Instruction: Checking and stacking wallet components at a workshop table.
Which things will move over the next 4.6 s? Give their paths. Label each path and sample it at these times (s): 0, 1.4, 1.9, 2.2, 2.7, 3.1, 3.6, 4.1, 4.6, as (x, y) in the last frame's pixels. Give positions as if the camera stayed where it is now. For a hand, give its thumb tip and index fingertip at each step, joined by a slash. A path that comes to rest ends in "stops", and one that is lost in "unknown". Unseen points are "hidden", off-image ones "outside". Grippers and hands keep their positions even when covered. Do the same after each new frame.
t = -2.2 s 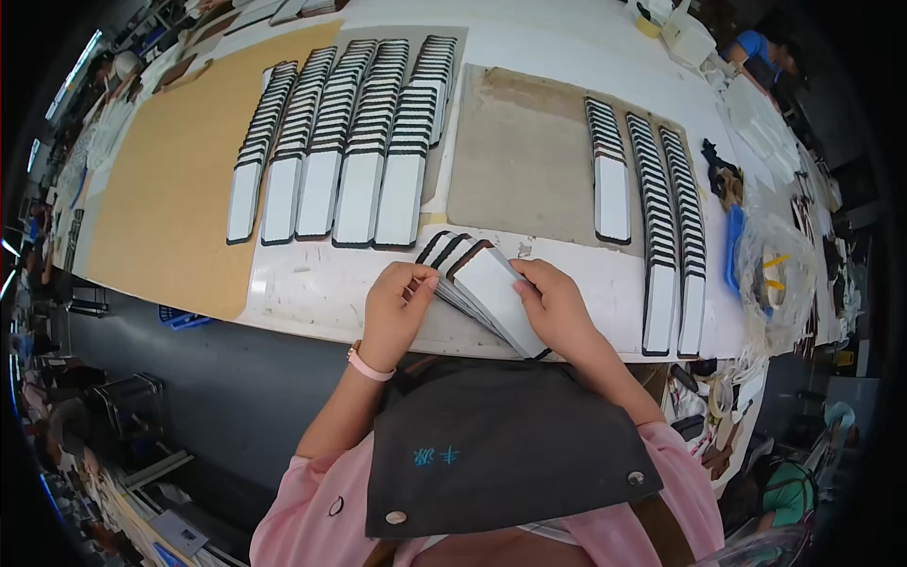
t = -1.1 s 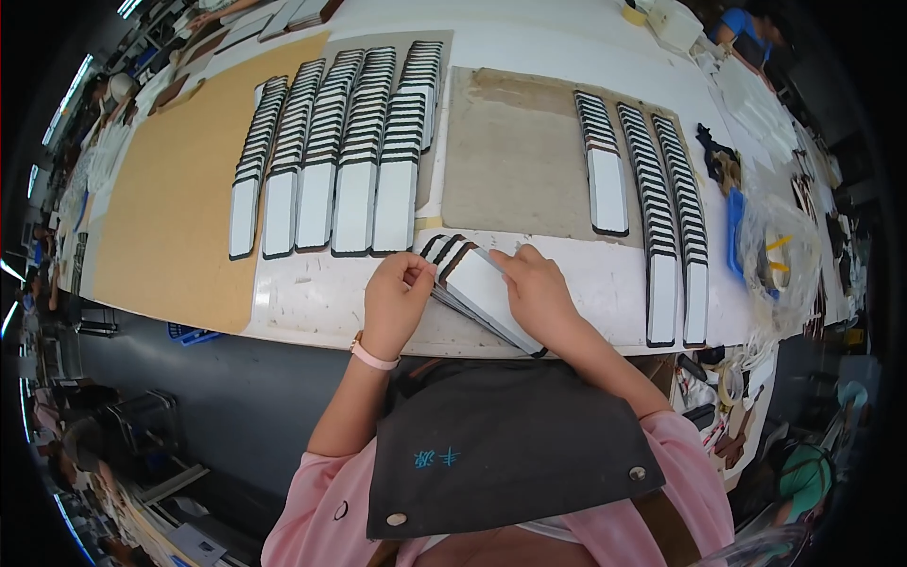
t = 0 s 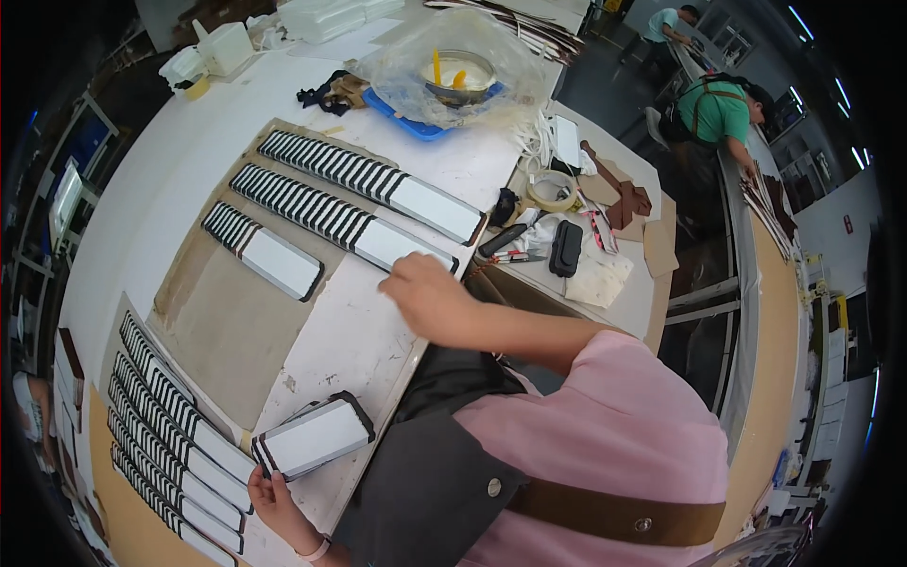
long frayed navy cloth strip: (503, 207) (503, 207) (521, 159) (566, 90) (507, 28) (486, 81) (611, 135) (532, 129) (536, 120)
tan cloth scrap: hidden (597, 197) (565, 212) stops
left hand: (275, 476)/(262, 469) (251, 476)/(242, 466) (254, 481)/(244, 473) (251, 478)/(243, 470) (242, 468)/(226, 457) (231, 478)/(211, 467) (548, 313)/(542, 273) (505, 267)/(436, 193) (409, 293)/(418, 339)
right hand: (402, 298)/(386, 291) (598, 175)/(601, 172) (558, 117)/(560, 129) (614, 49)/(605, 54) (551, 13)/outside outside unknown

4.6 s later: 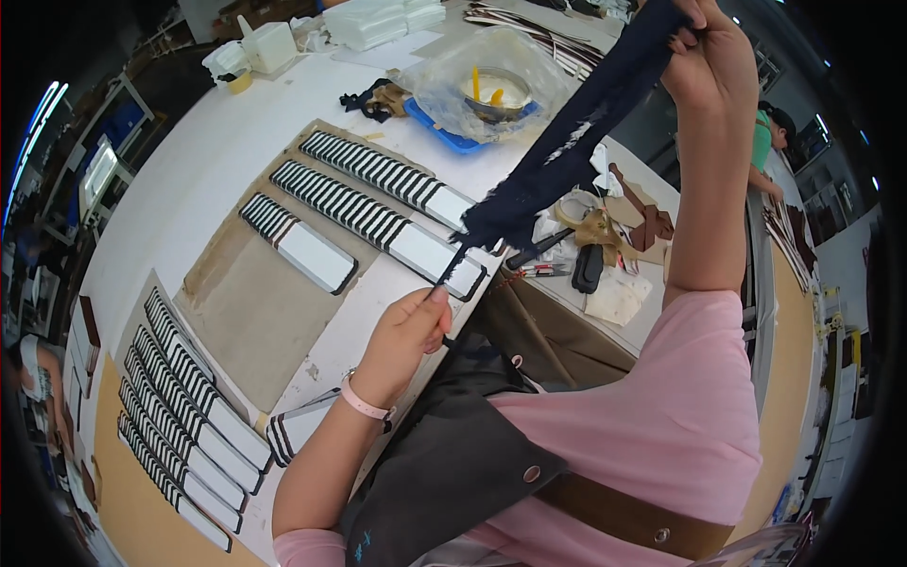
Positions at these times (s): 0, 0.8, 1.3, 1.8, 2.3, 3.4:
long frayed navy cloth strip: (570, 142) (308, 180) (267, 207) (267, 223) (282, 296) (335, 308)
crumpled navy cloth scrap: (363, 99) (363, 99) (363, 99) (363, 99) (362, 95) (603, 121)
left hand: (444, 289)/(447, 333) (162, 269)/(178, 242) (129, 312)/(140, 308) (142, 320)/(151, 310) (159, 351)/(186, 349) (175, 369)/(190, 337)
right hand: outside (524, 154)/(513, 155) (454, 135)/(472, 161) (453, 149)/(477, 165) (373, 117)/(369, 104) (631, 81)/(622, 69)

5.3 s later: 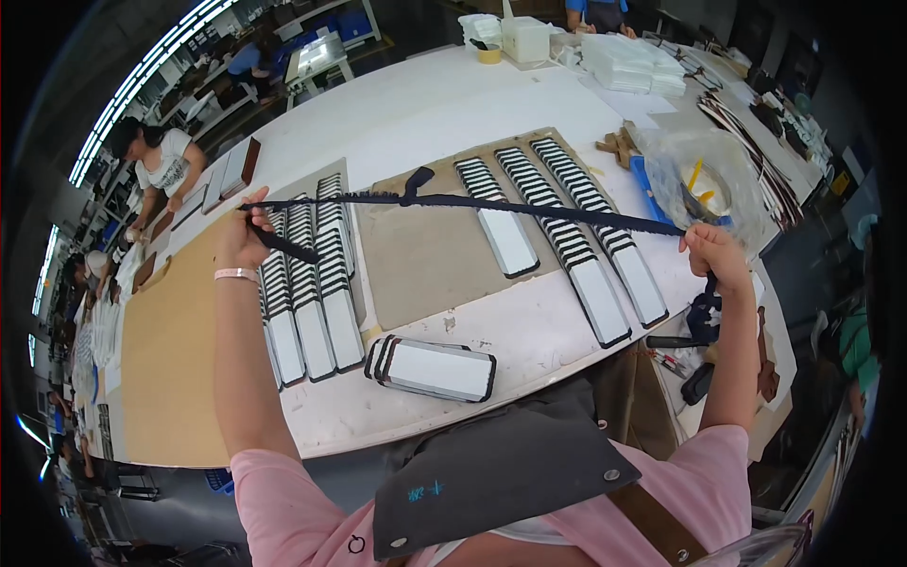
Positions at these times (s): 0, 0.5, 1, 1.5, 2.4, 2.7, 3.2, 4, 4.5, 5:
long frayed navy cloth strip: (446, 201) (472, 260) (523, 357) (518, 330) (522, 333) (524, 332) (529, 336) (519, 350) (512, 345) (514, 331)
left hand: (246, 195)/(263, 188) (411, 187)/(443, 170) (563, 457)/(589, 426) (517, 345)/(523, 339) (513, 332)/(507, 313) (515, 345)/(506, 317) (509, 344)/(516, 331) (514, 363)/(511, 348) (508, 355)/(507, 339) (509, 347)/(510, 330)
right hand: (687, 232)/(687, 247) (598, 240)/(615, 268) (505, 333)/(479, 331) (549, 353)/(539, 352) (530, 349)/(534, 338) (529, 349)/(530, 344) (525, 357)/(529, 359) (531, 363)/(530, 350) (522, 356)/(518, 337) (521, 346)/(518, 324)

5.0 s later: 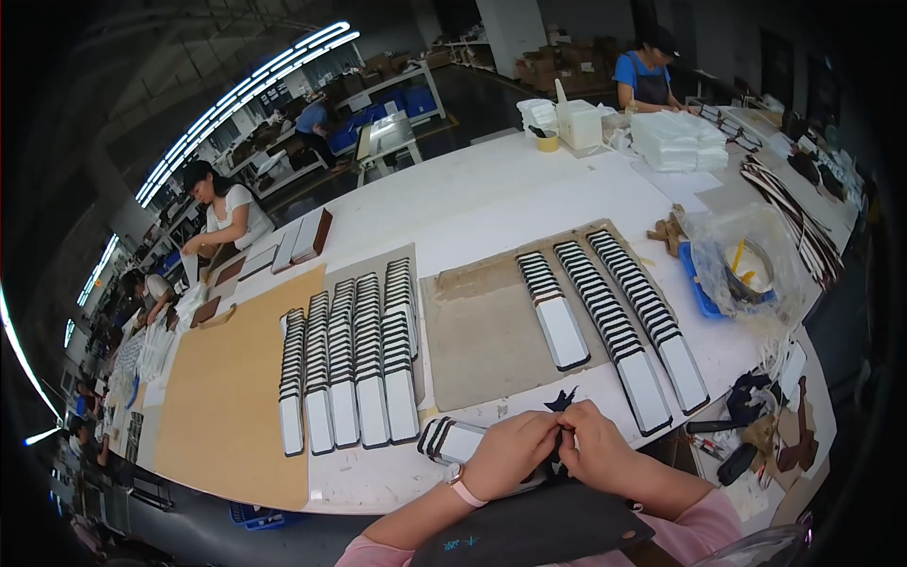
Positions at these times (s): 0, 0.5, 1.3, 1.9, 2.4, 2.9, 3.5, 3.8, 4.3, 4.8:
long frayed navy cloth strip: (560, 422) (560, 444) (564, 433) (568, 427) (563, 440) (562, 453) (573, 435) (572, 430) (571, 421) (573, 421)
left hand: (554, 436)/(556, 421) (554, 432)/(557, 419) (566, 430)/(559, 418) (565, 432)/(568, 417) (560, 423)/(563, 414) stops
right hand: (565, 436)/(563, 417) (566, 444)/(561, 428) (579, 444)/(569, 417) (576, 439)/(571, 417) (576, 440)/(571, 423) (576, 445)/(571, 427) (582, 432)/(582, 415) (581, 433)/(576, 414) (582, 433)/(577, 407) (580, 436)/(581, 416)

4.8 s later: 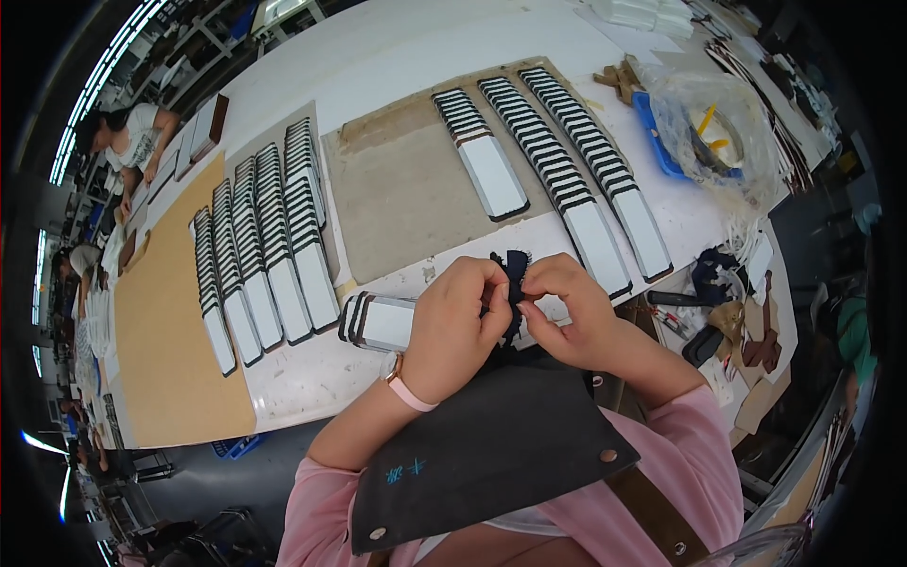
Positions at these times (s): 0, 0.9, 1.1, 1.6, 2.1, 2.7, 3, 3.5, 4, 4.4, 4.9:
long frayed navy cloth strip: (514, 288) (512, 292) (514, 300) (506, 296) (509, 299) (500, 302) stops
left hand: (499, 291)/(493, 281) (504, 305)/(504, 291) (506, 311)/(499, 298) (505, 303)/(493, 278) (498, 304)/(485, 278) (494, 304)/(483, 278) (489, 300)/(481, 276) (485, 301)/(475, 275) (481, 294)/(470, 276) (475, 309)/(486, 257) (488, 316)/(497, 284)
right hand: (526, 307)/(525, 284) (525, 319)/(515, 295) (531, 323)/(525, 298) (519, 310)/(514, 283) (525, 315)/(523, 289) (509, 316)/(498, 290) (506, 317)/(495, 291) (515, 300)/(512, 272) (515, 315)/(507, 284) (525, 318)/(533, 291) (519, 304)/(522, 270)

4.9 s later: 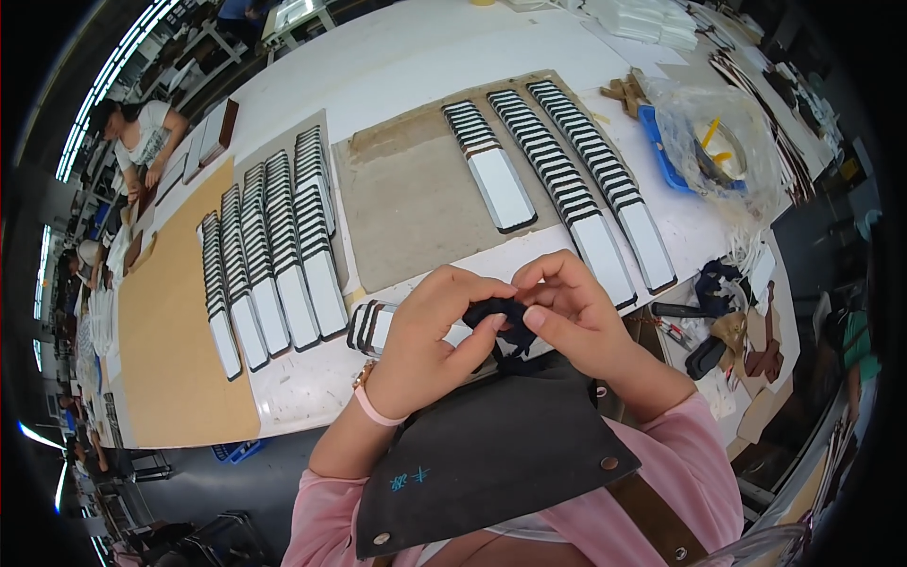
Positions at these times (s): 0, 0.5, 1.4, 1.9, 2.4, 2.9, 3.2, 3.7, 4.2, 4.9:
long frayed navy cloth strip: (506, 318) (500, 323) (499, 338) (496, 349) (502, 333) (524, 340) (521, 342) (529, 348) (547, 362) (560, 373)
left hand: (497, 326)/(507, 294) (502, 335)/(499, 310) (499, 357)/(487, 342) (479, 369)/(464, 359) (490, 377)/(487, 322) (495, 390)/(487, 347) (489, 351)/(475, 323) (514, 360)/(516, 356) (526, 367)/(509, 390) (529, 383)/(498, 412)
right hand: (527, 314)/(531, 281) (507, 323)/(500, 322) (511, 333)/(507, 327) (520, 344)/(512, 346) (532, 333)/(554, 344) (500, 350)/(506, 365) (500, 355)/(498, 357) (509, 320)/(520, 347) (556, 285)/(575, 323) (584, 297)/(606, 326)

